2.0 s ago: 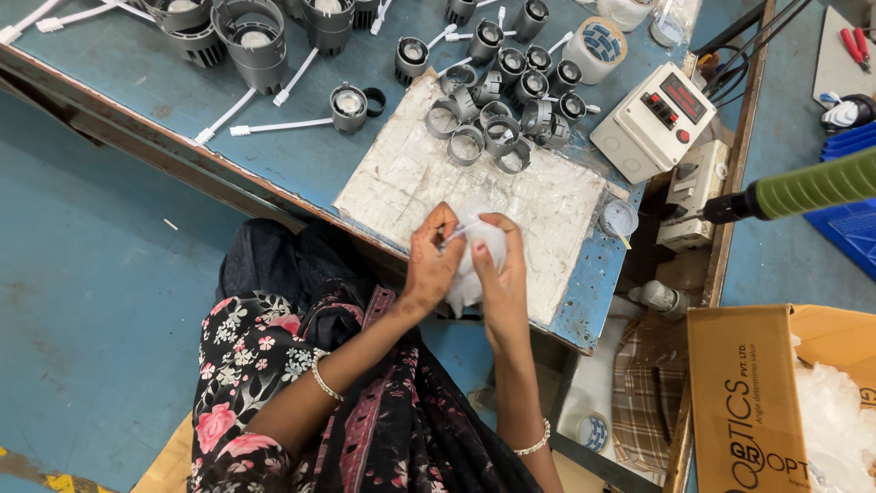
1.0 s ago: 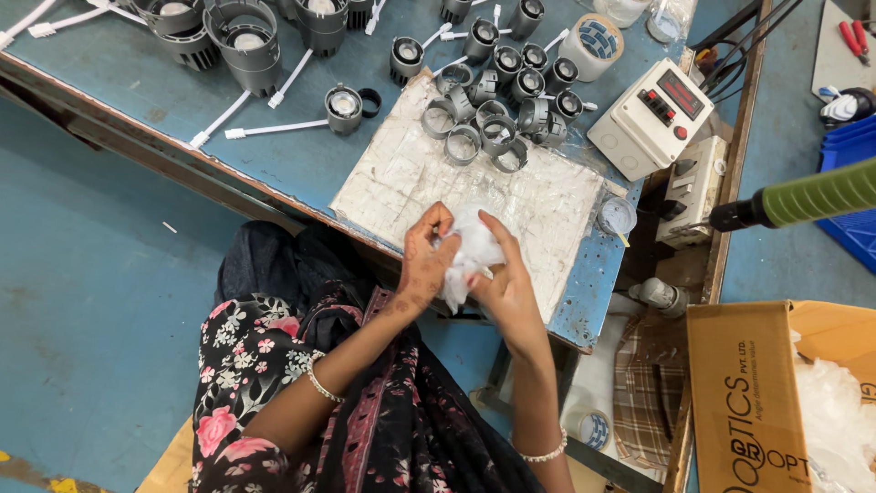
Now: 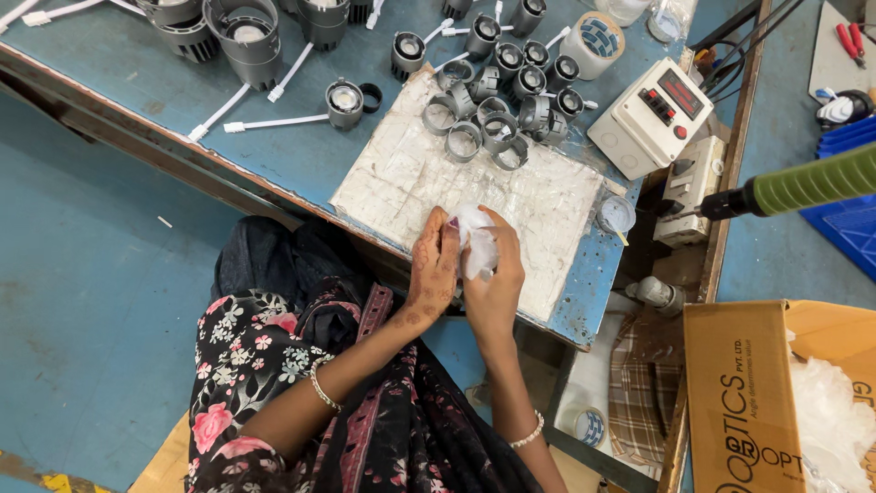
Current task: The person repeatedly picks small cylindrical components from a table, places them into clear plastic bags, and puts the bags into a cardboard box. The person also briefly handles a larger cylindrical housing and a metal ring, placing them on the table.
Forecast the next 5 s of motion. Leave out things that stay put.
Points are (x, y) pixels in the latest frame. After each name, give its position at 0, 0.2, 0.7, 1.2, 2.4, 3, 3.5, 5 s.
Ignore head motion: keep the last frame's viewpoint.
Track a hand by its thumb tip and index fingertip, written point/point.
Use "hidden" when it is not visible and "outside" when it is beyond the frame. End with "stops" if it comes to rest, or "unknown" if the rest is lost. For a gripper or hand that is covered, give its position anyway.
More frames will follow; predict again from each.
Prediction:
clear plastic bag with white contents: (474, 242) (459, 239) (470, 233) (479, 239) (486, 239) (481, 239) (488, 225) (485, 221)
left hand: (455, 221)/(457, 234) (445, 213)/(445, 225) (452, 218)/(448, 233) (461, 231)/(463, 232) (470, 235)/(469, 248) (473, 233)/(482, 241) (483, 259)/(471, 271) (454, 235)/(469, 207)
right hand: (465, 242)/(480, 225) (442, 264)/(463, 218) (465, 246)/(469, 244) (476, 236)/(483, 216) (478, 236)/(490, 227) (505, 243)/(491, 229) (497, 246)/(508, 249) (469, 259)/(475, 246)

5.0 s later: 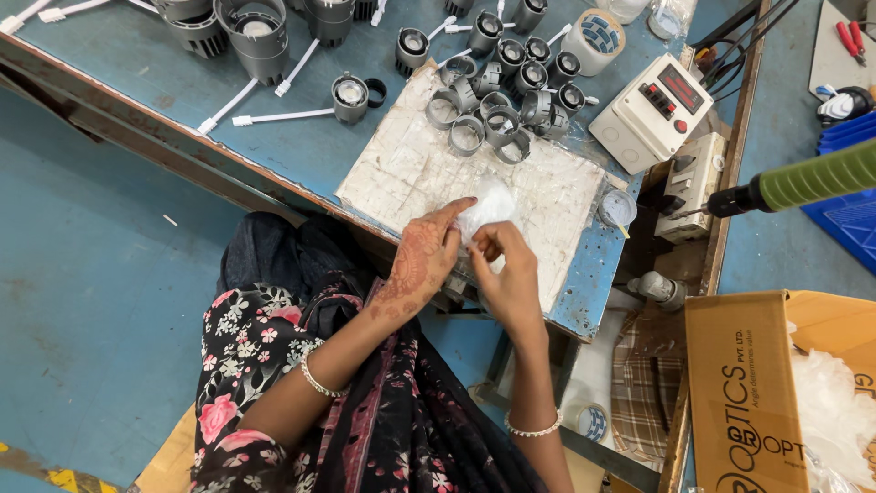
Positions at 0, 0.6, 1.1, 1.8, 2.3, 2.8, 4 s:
clear plastic bag with white contents: (487, 212) (477, 227) (486, 273) (489, 275) (487, 279) (473, 280) (412, 294)
left hand: (456, 227)/(472, 199) (458, 221)/(469, 204) (480, 241)/(483, 234) (479, 249)/(480, 242) (471, 248)/(472, 241) (462, 249)/(458, 237) (386, 278)/(389, 268)
right hand: (471, 250)/(477, 237) (487, 250)/(491, 241) (530, 258)/(532, 249) (536, 258)/(534, 252) (521, 261)/(520, 256) (510, 260)/(511, 252) (417, 285)/(421, 275)

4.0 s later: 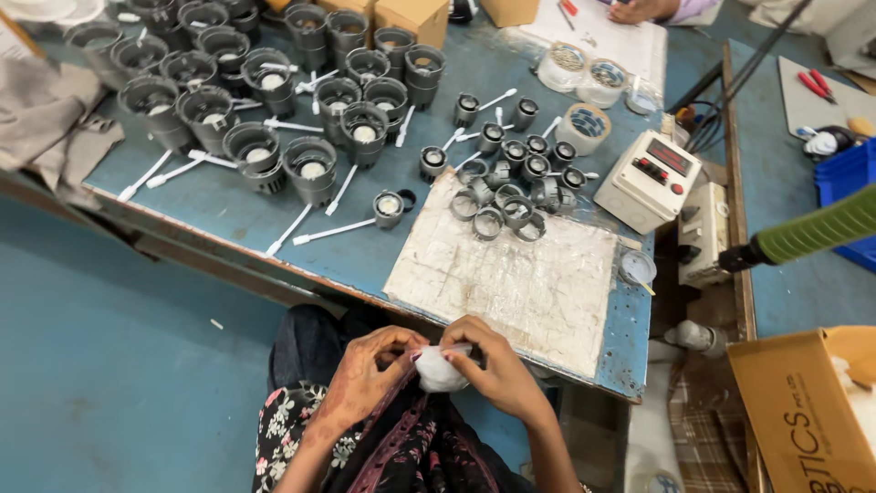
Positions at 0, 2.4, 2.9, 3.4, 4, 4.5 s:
clear plastic bag with white contents: (442, 368) hidden hidden outside outside hidden
left hand: (417, 357)/(419, 348) (459, 259)/(460, 255) (470, 269)/(473, 264) (458, 275)/(464, 267) stops
right hand: (445, 360)/(448, 350) outside unknown

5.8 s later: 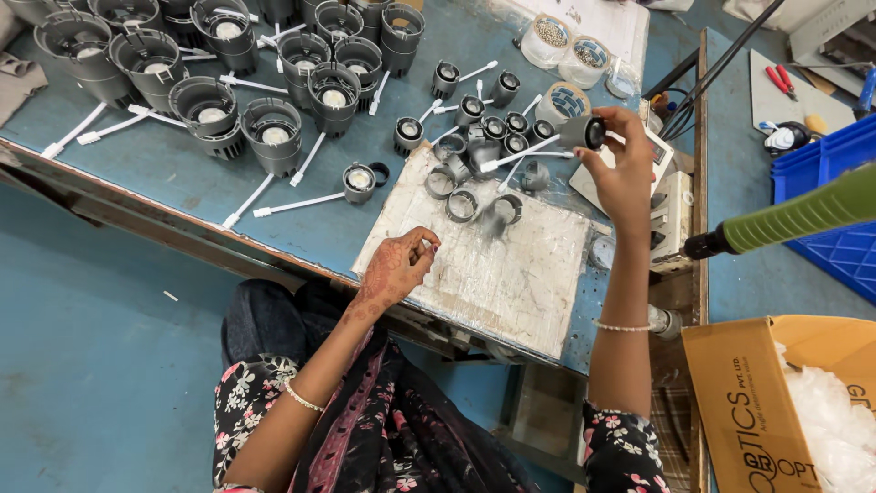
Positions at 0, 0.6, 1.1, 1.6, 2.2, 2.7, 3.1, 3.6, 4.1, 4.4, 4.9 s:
small grey cylindrical lamp module with white cable: (583, 133) (454, 242) (371, 242) (334, 250) (431, 259) (452, 268) (451, 266) (449, 264) stops
grey metal ring: (490, 222) (490, 222) (501, 250) (507, 251) (507, 251) (520, 239) (524, 242) (521, 246) (499, 247) (470, 250) (460, 252)
left hand: (434, 250)/(435, 246) (462, 266)/(458, 211) (402, 250)/(374, 221) (345, 278)/(350, 227) (445, 288)/(454, 242) (458, 295)/(464, 254) (454, 290)/(469, 240) (450, 285)/(467, 240) (452, 286)/(466, 233) (454, 280)/(462, 229) (456, 277)/(459, 229)
right hand: (575, 153)/(598, 114) (473, 257)/(463, 223) (483, 266)/(485, 236) (451, 287)/(443, 274) (534, 236)/(535, 208) (520, 259)/(533, 220) (546, 249)/(529, 240) (524, 253)/(509, 246) (490, 266)/(513, 230) (450, 265)/(480, 232) (466, 265)/(478, 231)

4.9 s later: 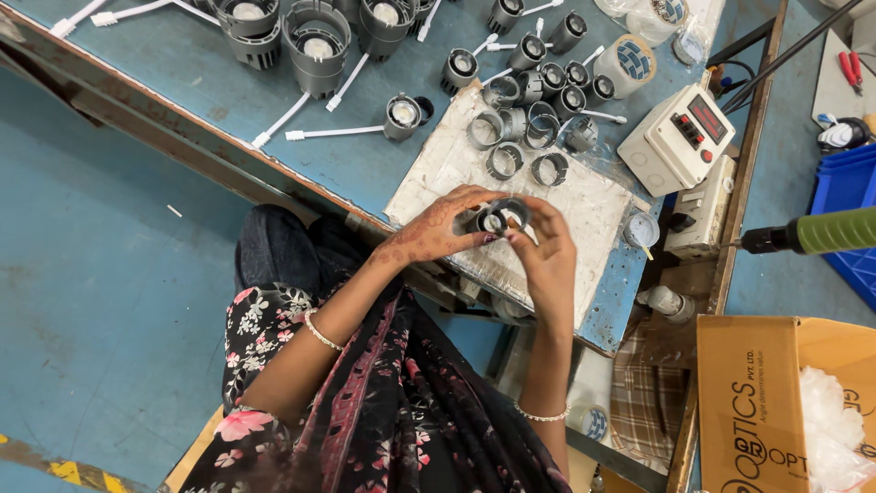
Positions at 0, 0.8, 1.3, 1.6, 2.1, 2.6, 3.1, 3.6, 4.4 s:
grey metal ring: (506, 218) (504, 221) (503, 222) (498, 222) (500, 215) (500, 207) (501, 207) (505, 198) hidden
left hand: (495, 243)/(507, 192) (486, 255)/(504, 176) (487, 255)/(503, 175) (490, 255)/(502, 173) (492, 249)/(501, 163) (495, 240)/(502, 186) (495, 241)/(497, 181) (500, 233)/(494, 175) (722, 23)/outside
right hand: (510, 233)/(528, 198) (493, 240)/(511, 200) (494, 246)/(512, 203) (491, 250)/(505, 206) (493, 240)/(509, 194) (499, 240)/(521, 181) (480, 255)/(522, 185) (484, 250)/(519, 183) (472, 204)/(460, 146)

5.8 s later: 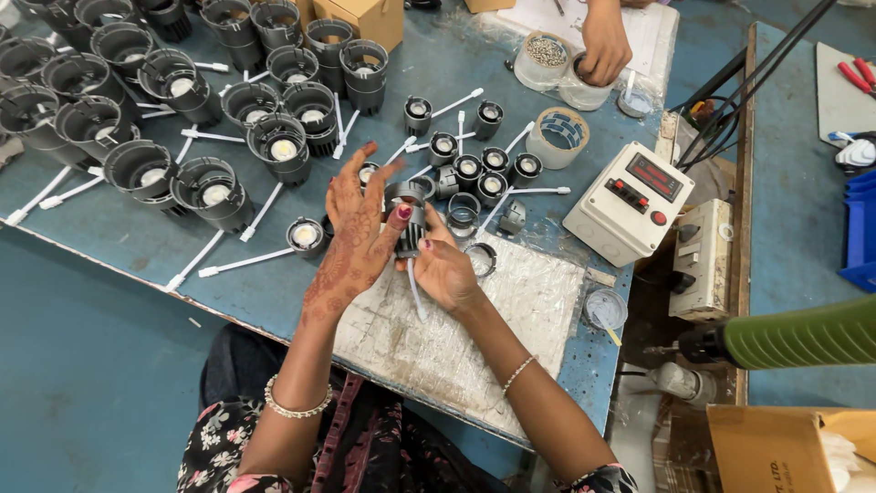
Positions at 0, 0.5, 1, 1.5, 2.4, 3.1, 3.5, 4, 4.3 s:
small grey cylindrical lamp module with white cable: (407, 236) (401, 237) (385, 257) (380, 256) (380, 256) (378, 256) stops
grey metal ring: (405, 203) (397, 207) (380, 227) (376, 226) (377, 227) (374, 227) stops
left hand: (408, 210)/(398, 166) (490, 176)/(489, 120) (585, 250)/(594, 223) (587, 261)/(591, 233) (582, 254)/(575, 206) stops
right hand: (426, 241)/(410, 199) (419, 245)/(402, 203) (399, 264)/(383, 221) (394, 264)/(382, 219) (392, 265)/(381, 221) (390, 265)/(381, 219) stops

